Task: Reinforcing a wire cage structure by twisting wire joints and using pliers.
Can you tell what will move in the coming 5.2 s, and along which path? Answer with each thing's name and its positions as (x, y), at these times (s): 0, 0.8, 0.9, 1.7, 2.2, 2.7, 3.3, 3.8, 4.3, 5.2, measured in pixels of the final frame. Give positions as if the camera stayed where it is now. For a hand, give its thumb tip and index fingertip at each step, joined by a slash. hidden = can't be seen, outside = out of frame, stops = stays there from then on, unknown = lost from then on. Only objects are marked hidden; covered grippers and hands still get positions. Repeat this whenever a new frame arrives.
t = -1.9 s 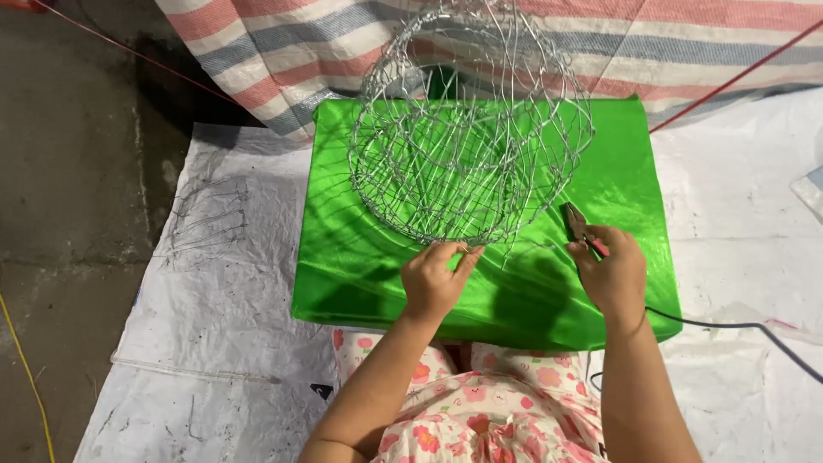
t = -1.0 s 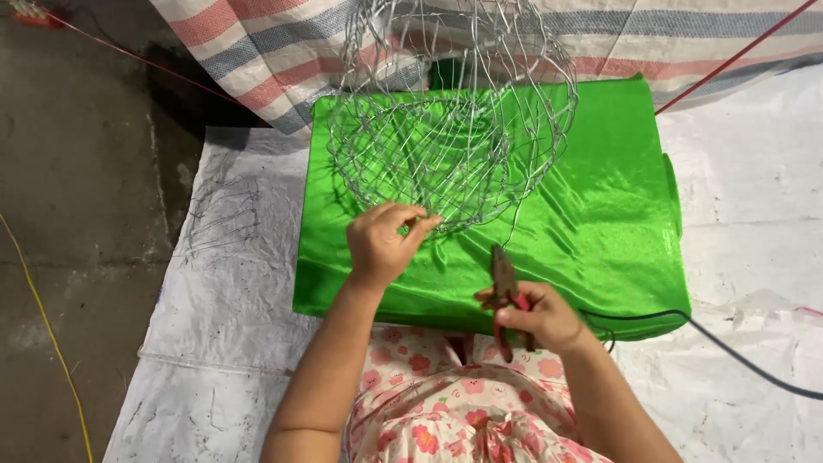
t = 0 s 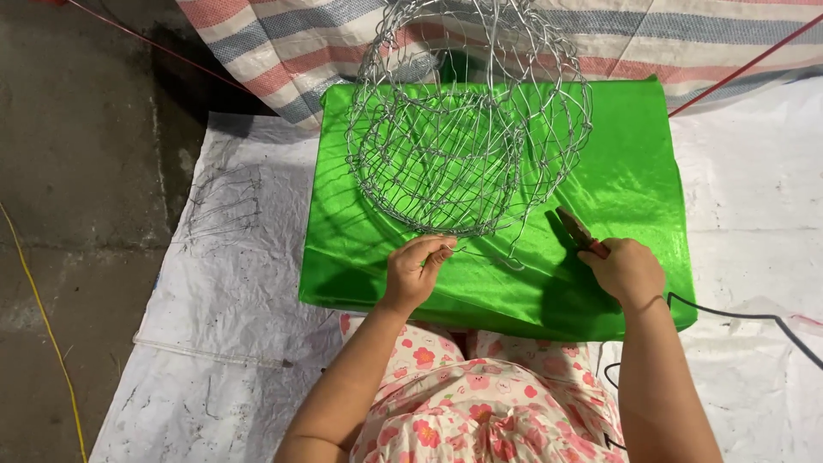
thin silver tie wire: (486, 257) (466, 265) (461, 267) (459, 263) (453, 274) (460, 274) (473, 281) (452, 274) (450, 272) (447, 265)
left hand: (451, 247)/(455, 244) (441, 241)/(447, 236) (447, 248)/(451, 239) (421, 245)/(422, 236) (436, 246)/(430, 268) (437, 278)/(444, 270) (438, 273)/(448, 271) (438, 273)/(449, 268) (442, 273)/(444, 261) (448, 274)/(442, 259)
right hand: (586, 257)/(600, 260) (491, 284)/(485, 280) (471, 289)/(467, 286) (464, 284)/(463, 276) (476, 290)/(473, 289) (475, 267)/(469, 256) (508, 260)/(512, 247) (472, 246)/(479, 247) (467, 247)/(459, 253) (463, 255)/(454, 244)

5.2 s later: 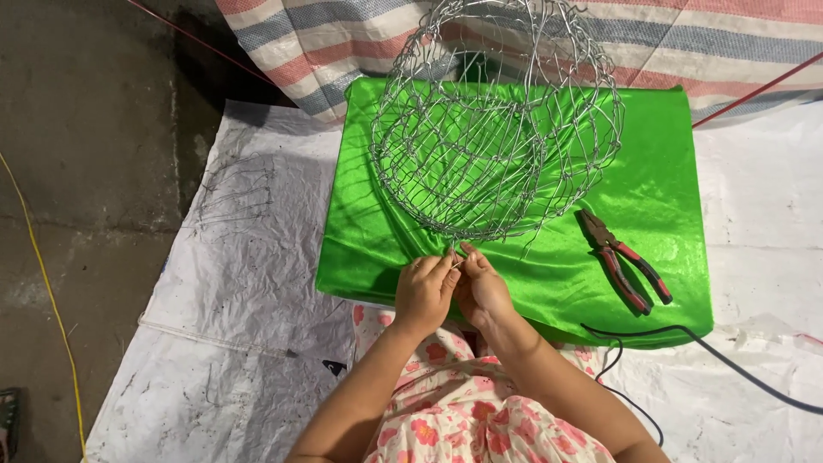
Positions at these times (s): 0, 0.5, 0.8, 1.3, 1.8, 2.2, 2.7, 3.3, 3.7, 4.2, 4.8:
silver wire cage: (496, 118) (496, 118) (498, 115) (490, 117) (493, 119) (492, 121) (490, 122) (489, 121) (491, 118) (503, 103) (510, 103)
thin silver tie wire: (458, 262) (454, 264) (453, 256) (448, 255) (442, 244) (444, 237) (437, 235) (441, 236) (447, 236) (457, 224) (464, 233)
left hand: (459, 271)/(454, 256) (446, 255)/(443, 236) (457, 247)/(451, 217) (456, 252)/(449, 207) (450, 243)/(437, 198) (446, 245)/(447, 210) (457, 238)/(431, 235) (456, 238)/(445, 227) (457, 230)/(445, 230) (463, 209)/(454, 211) (473, 234)/(449, 251)
right hand: (474, 253)/(465, 242) (472, 256)/(462, 246) (471, 247)/(460, 237) (461, 247)/(450, 234) (448, 247)/(453, 238) (435, 242)/(444, 242) (445, 244)/(440, 244) (449, 257)/(453, 252) (460, 252)/(465, 247) (470, 241)/(465, 235) (468, 236)/(469, 210)

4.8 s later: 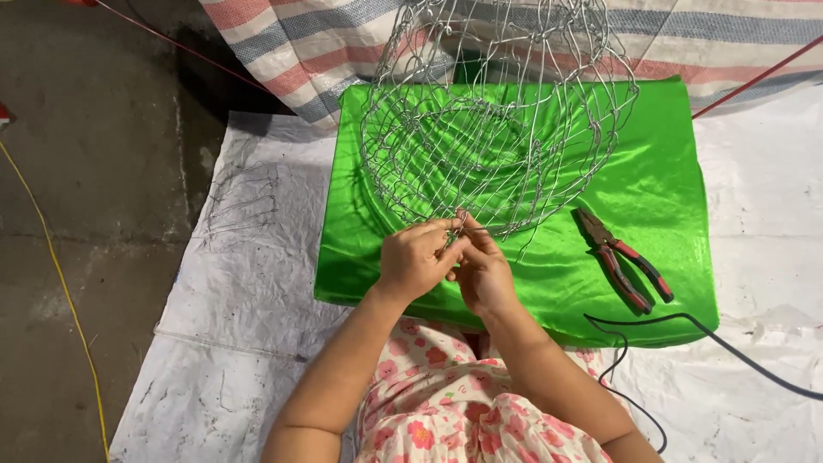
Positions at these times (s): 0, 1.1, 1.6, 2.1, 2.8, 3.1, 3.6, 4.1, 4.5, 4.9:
silver wire cage: (495, 107) (491, 135) (491, 135) (491, 135) (491, 135) (491, 135) (491, 135) (494, 142) stops
thin silver tie wire: (455, 238) (470, 288) (468, 285) (472, 291) (476, 290) (468, 291) (473, 287) (483, 273) (498, 285) (482, 308)
left hand: (462, 240)/(439, 257) (465, 290)/(457, 291) (456, 278)/(449, 269) (446, 281)/(454, 278) (458, 289)/(467, 282) (454, 283)/(453, 268) (453, 289)/(454, 261) (482, 289)/(477, 279) (491, 281)/(486, 284) (490, 275)/(492, 278)
right hand: (461, 240)/(463, 214) (485, 268)/(484, 254) (476, 293)/(482, 270) (507, 272)/(497, 258) (497, 273)/(498, 250) (493, 275)/(496, 252) (496, 264)/(490, 258) (507, 264)/(500, 262) (536, 268)/(527, 270) (515, 303)/(506, 300)

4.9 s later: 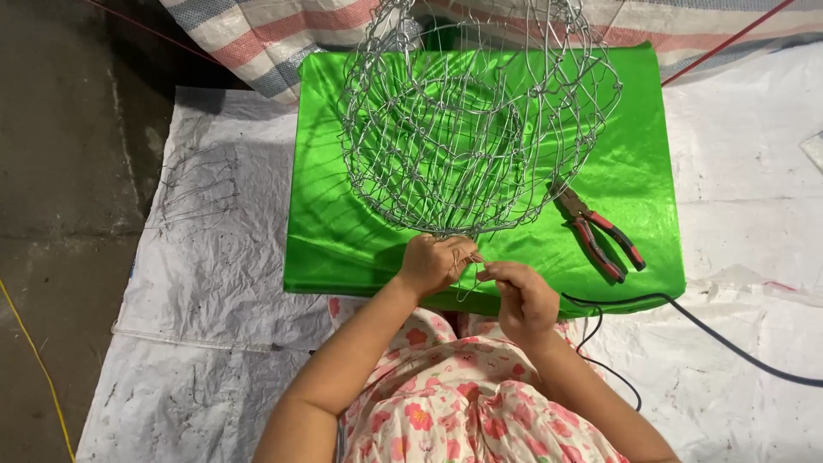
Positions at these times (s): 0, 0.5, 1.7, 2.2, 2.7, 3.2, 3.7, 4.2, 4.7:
thin silver tie wire: (465, 283) (482, 268) (507, 310) (533, 304) (519, 343) (524, 323) (523, 298) (527, 293) (526, 274)
left hand: (472, 249)/(473, 251) (481, 253)/(484, 245) (479, 255)/(493, 253) (502, 270)/(504, 246) (516, 286)/(519, 275) (516, 301)/(534, 292) (517, 281)/(528, 289) (521, 279)/(519, 293) (525, 280)/(522, 279)
right hand: (499, 277)/(490, 274) (507, 279)/(504, 261) (521, 414)/(533, 403) (586, 365)/(600, 383) (519, 304)/(508, 332) (530, 301)/(520, 322) (529, 299)/(526, 309) (520, 298)/(522, 309) (540, 267)/(523, 268)

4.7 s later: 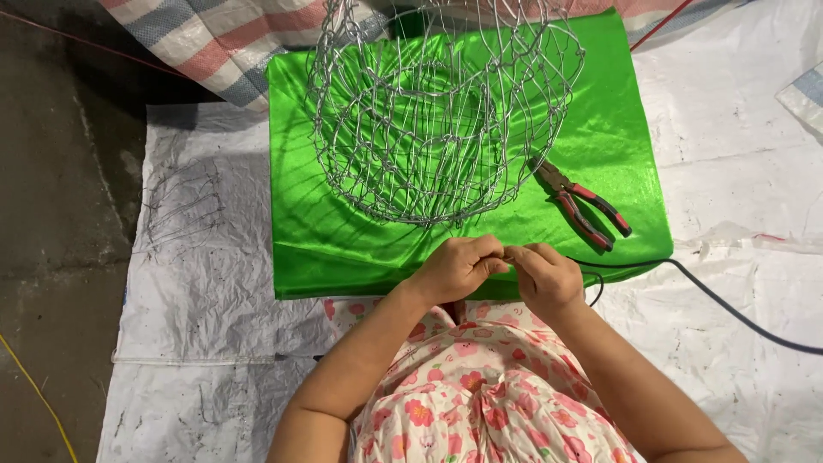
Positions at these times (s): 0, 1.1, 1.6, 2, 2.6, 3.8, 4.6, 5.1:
silver wire cage: (442, 98) (442, 98) (442, 98) (442, 98) (433, 103) (431, 93) stops
thin silver tie wire: (507, 257) (541, 289) (540, 289) (555, 288) (522, 242) (576, 263) (594, 219) (588, 229)
left hand: (506, 262)/(503, 262) (538, 289)/(515, 285) (521, 276)/(516, 276) (520, 275)/(521, 270) (507, 248)/(510, 245) (548, 239)/(537, 240) (540, 250)/(531, 257) (551, 244)/(565, 238)
right hand: (520, 248)/(503, 251) (552, 295)/(566, 315) (602, 304)/(562, 293) (566, 313)/(551, 263) (545, 235)/(531, 233) (566, 251)/(567, 239) (577, 216)/(565, 236) (598, 234)/(570, 188)

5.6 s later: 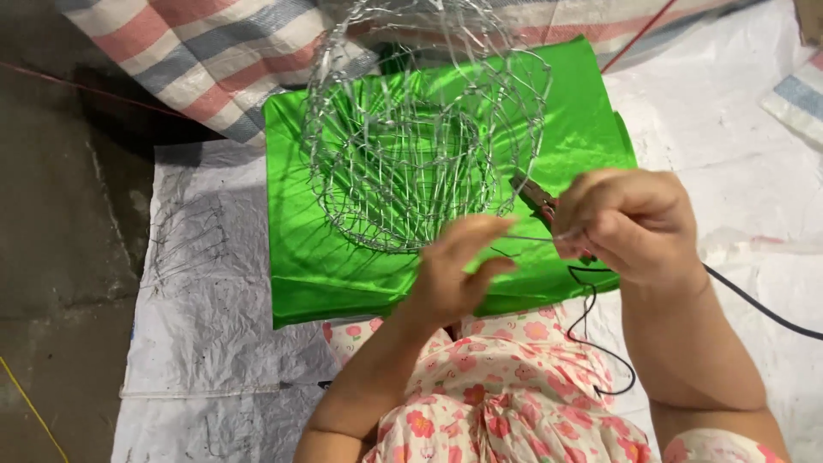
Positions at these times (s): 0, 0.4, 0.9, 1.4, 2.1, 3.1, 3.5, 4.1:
silver wire cage: (424, 122) (433, 122) (430, 120) (426, 120) (431, 128) (427, 137) (421, 139) (416, 138)
thin silver tie wire: (534, 238) (528, 262) (562, 254) (532, 300) (520, 228) (516, 214) (478, 172) (468, 183)
left hand: (516, 266)/(511, 224) (464, 230)/(452, 212) (448, 222)/(430, 204) (496, 258)/(464, 227) (488, 260)/(475, 271) (476, 239)/(488, 246) (478, 244)/(483, 231) (460, 236)/(488, 232)
right hand: (594, 221)/(586, 243) (588, 255)/(584, 274) (636, 245)/(621, 241) (599, 320)/(585, 317) (586, 158)/(562, 177) (529, 187)/(544, 188) (476, 90)/(498, 114) (470, 127)/(481, 67)

